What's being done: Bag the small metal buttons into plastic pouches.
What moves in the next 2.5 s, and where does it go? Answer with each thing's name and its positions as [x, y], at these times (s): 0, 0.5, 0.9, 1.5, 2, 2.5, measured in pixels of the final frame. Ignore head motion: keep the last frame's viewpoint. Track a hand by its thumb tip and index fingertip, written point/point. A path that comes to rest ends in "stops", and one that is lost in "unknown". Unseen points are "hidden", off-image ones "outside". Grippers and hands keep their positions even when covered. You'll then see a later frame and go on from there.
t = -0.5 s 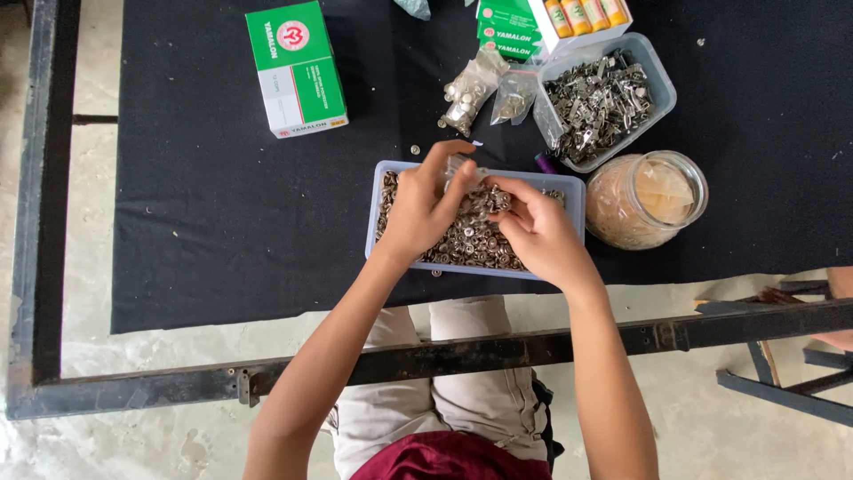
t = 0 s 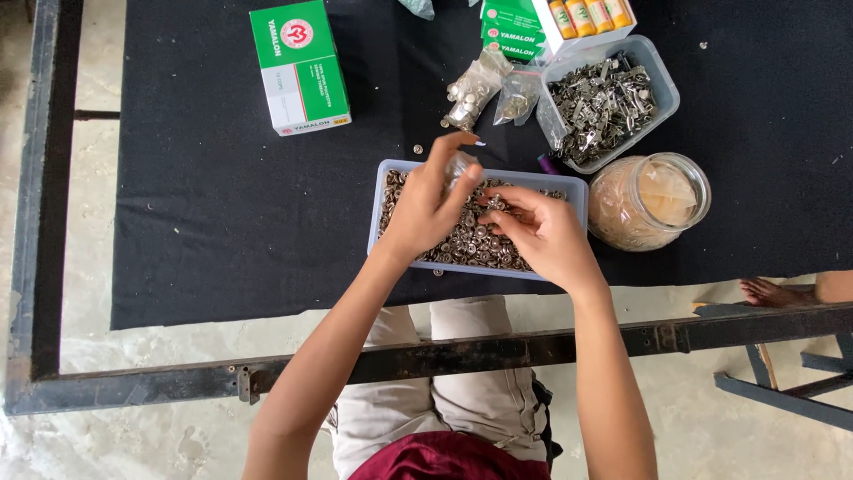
small clear plastic pouch: [460, 169] [468, 198] stops
left hand: [476, 169]/[476, 142] [483, 212]/[499, 165] [482, 206]/[500, 163] [482, 207]/[502, 169] [504, 215]/[509, 189] [497, 201]/[501, 192]

